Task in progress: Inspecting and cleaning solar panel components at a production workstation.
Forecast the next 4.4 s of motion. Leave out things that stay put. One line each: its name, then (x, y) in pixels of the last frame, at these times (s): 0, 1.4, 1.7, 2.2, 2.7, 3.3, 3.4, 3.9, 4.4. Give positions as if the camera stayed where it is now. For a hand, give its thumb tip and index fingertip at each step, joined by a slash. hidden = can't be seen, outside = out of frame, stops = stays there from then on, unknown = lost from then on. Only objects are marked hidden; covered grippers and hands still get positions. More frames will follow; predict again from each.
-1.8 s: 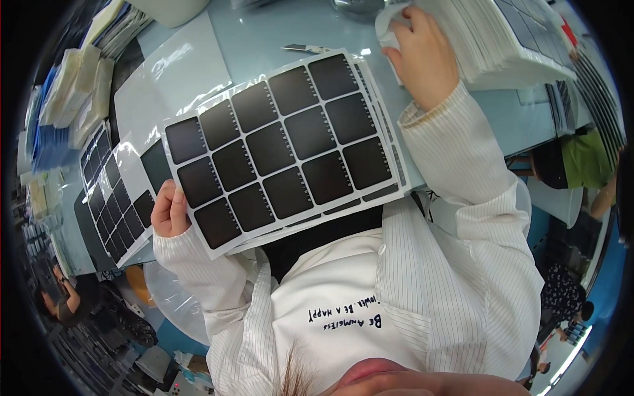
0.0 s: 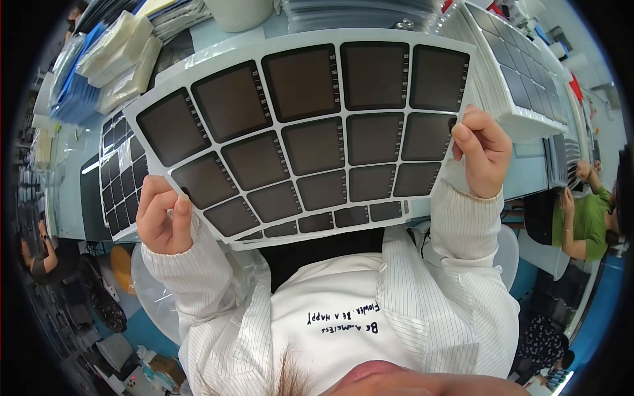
white sheet of black square panels: (313, 144) (445, 79) (522, 81) (519, 70) (503, 62) (527, 85) stops
left hand: (188, 197)/(183, 205) (272, 67)/(255, 81) (462, 24)/(437, 32) (487, 40)/(468, 49) (400, 105)/(382, 102) (375, 131)/(381, 106) stops
right hand: (457, 128)/(457, 134) (559, 108)/(553, 105) (583, 100)/(576, 97) (561, 76)/(555, 77) (559, 74)/(553, 75) (564, 93)/(561, 79) (524, 85)/(519, 70) (488, 83)/(489, 81) (492, 83)/(492, 80)

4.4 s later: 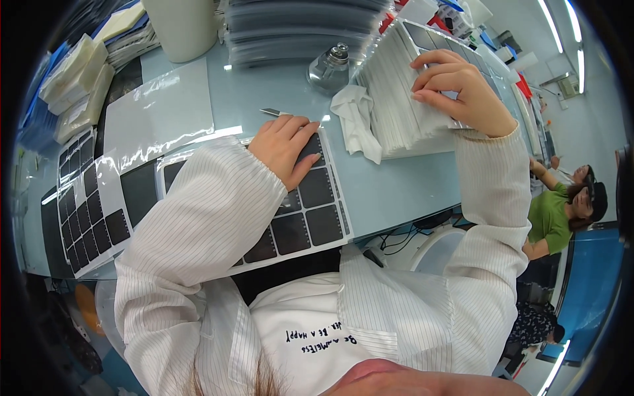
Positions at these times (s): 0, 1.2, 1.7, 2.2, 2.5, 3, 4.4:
white sheet of black square panels: (279, 208) (279, 208) (279, 208) (279, 208) (274, 205) (246, 203) (264, 188)
clear protective film: (279, 208) (279, 208) (279, 208) (284, 198) (289, 195) (168, 269) (150, 325)
left hand: (312, 155)/(314, 128) (311, 159)/(312, 132) (311, 157)/(314, 129) (304, 145)/(304, 142) (296, 162)/(286, 164) (123, 293)/(125, 299) (112, 321)/(111, 323)
right hand: (425, 96)/(425, 92) (328, 144)/(324, 121) (323, 139)/(316, 120) (317, 128)/(315, 133) (314, 129)/(315, 136) (320, 124)/(321, 133) (336, 116)/(332, 119)

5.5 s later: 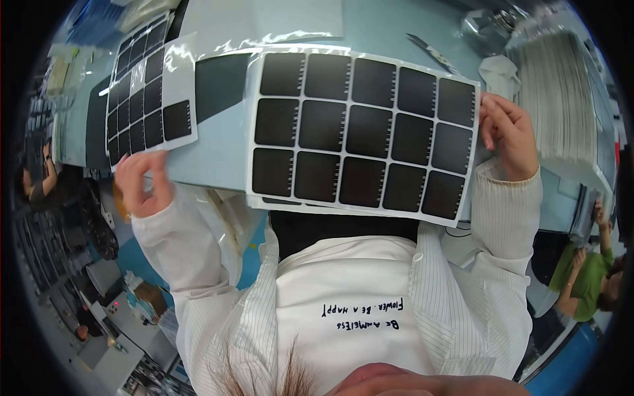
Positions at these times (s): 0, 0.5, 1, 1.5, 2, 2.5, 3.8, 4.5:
white sheet of black square panels: (367, 133) (359, 134) (361, 141) (367, 147) (357, 142) (364, 137) stops
black square panel piece: (282, 74) (282, 74) (282, 74) (282, 74) (267, 91) (272, 84) hidden hidden
left hand: (150, 165)/(149, 163) (233, 122)/(227, 131) (240, 131)/(230, 141) (242, 130)/(232, 134) (280, 121)/(257, 72) (287, 101)/(264, 59) (172, 153)/(163, 155) (141, 161)/(147, 163)
right hand: (486, 101)/(473, 97) (471, 139)/(467, 140) (475, 143)/(475, 149) (477, 147)/(480, 155) (470, 141)/(472, 150) (473, 132)/(474, 140) (475, 118)/(477, 128) (473, 128)/(471, 135)

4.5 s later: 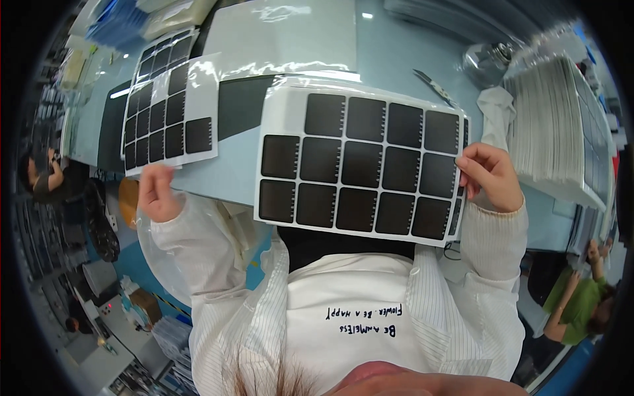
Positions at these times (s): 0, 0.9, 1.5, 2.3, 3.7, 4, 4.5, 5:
white sheet of black square panels: (361, 164) (365, 173) (364, 180) (367, 174) (378, 169) (379, 171) (381, 169) (365, 173)
left hand: (158, 172)/(163, 174) (237, 172)/(228, 183) (224, 175)/(217, 187) (219, 162)/(217, 177) (250, 151)/(246, 165) (258, 162)/(251, 171) (268, 162)/(256, 169) (204, 179)/(205, 176)
right hand: (462, 158)/(460, 164) (464, 174)/(466, 187) (469, 181)/(474, 194) (479, 168)/(478, 183) (495, 155)/(496, 172) (494, 165)/(496, 177) (488, 158)/(497, 170) (393, 159)/(397, 138)

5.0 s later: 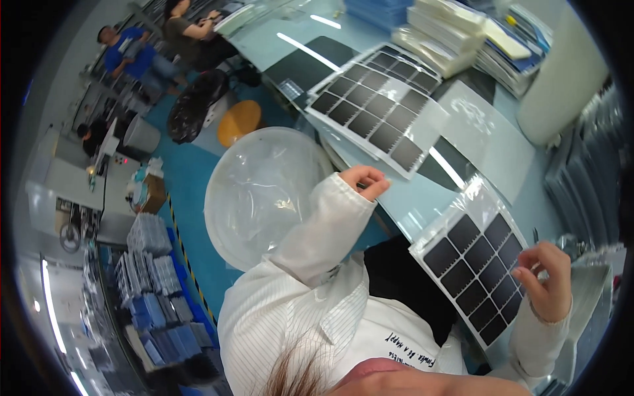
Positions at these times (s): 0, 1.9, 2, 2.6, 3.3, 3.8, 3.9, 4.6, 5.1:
white sheet of black square panels: (479, 262) (479, 262) (479, 262) (479, 262) (479, 262) (479, 262) (479, 262) (507, 266) (503, 275)
black square panel piece: (406, 153) (408, 142) (413, 141) (488, 207) (482, 209) stops
left hand: (384, 184)/(380, 181) (368, 157)/(382, 152) (368, 158)/(381, 154) (435, 228)/(448, 215) (435, 234)/(452, 222) (435, 234)/(451, 221) (435, 234)/(451, 221) (441, 225)/(436, 218) (444, 219)/(435, 214)
right hand: (519, 269)/(527, 260) (403, 159)/(412, 135) (409, 158)/(419, 132) (480, 224)/(499, 191) (474, 225)/(494, 195) unknown

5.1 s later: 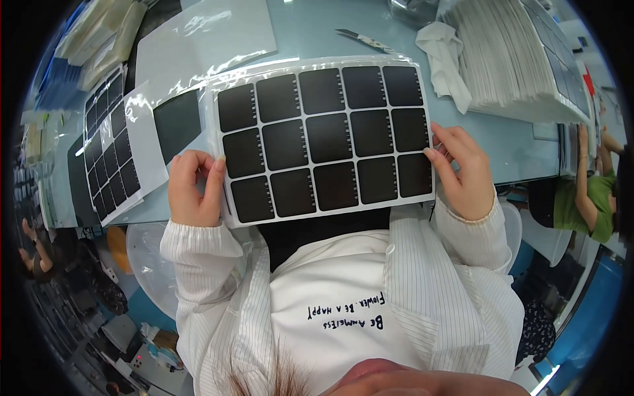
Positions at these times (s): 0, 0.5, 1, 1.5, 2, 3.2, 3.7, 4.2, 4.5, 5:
white sheet of black square panels: (328, 139) (303, 143) (300, 137) (300, 101) (274, 107) (319, 63) (454, 21) (458, 45) stops
left hand: (222, 163)/(211, 172) (209, 165)/(205, 173) (215, 163)/(207, 174) (172, 177)/(166, 189) (154, 215)/(147, 226) (155, 208)/(147, 215) (246, 88)/(250, 80) (322, 94)/(309, 91) (263, 128)/(254, 128) (271, 150)/(269, 123)
right hand: (438, 152)/(436, 127) (434, 148)/(431, 123) (428, 128)/(424, 130) (483, 129)/(481, 138) (485, 133)/(482, 143) (509, 156)/(504, 156) (560, 127)/(548, 119) (540, 100)/(534, 94) (533, 92)/(527, 85) (525, 91)/(523, 85)

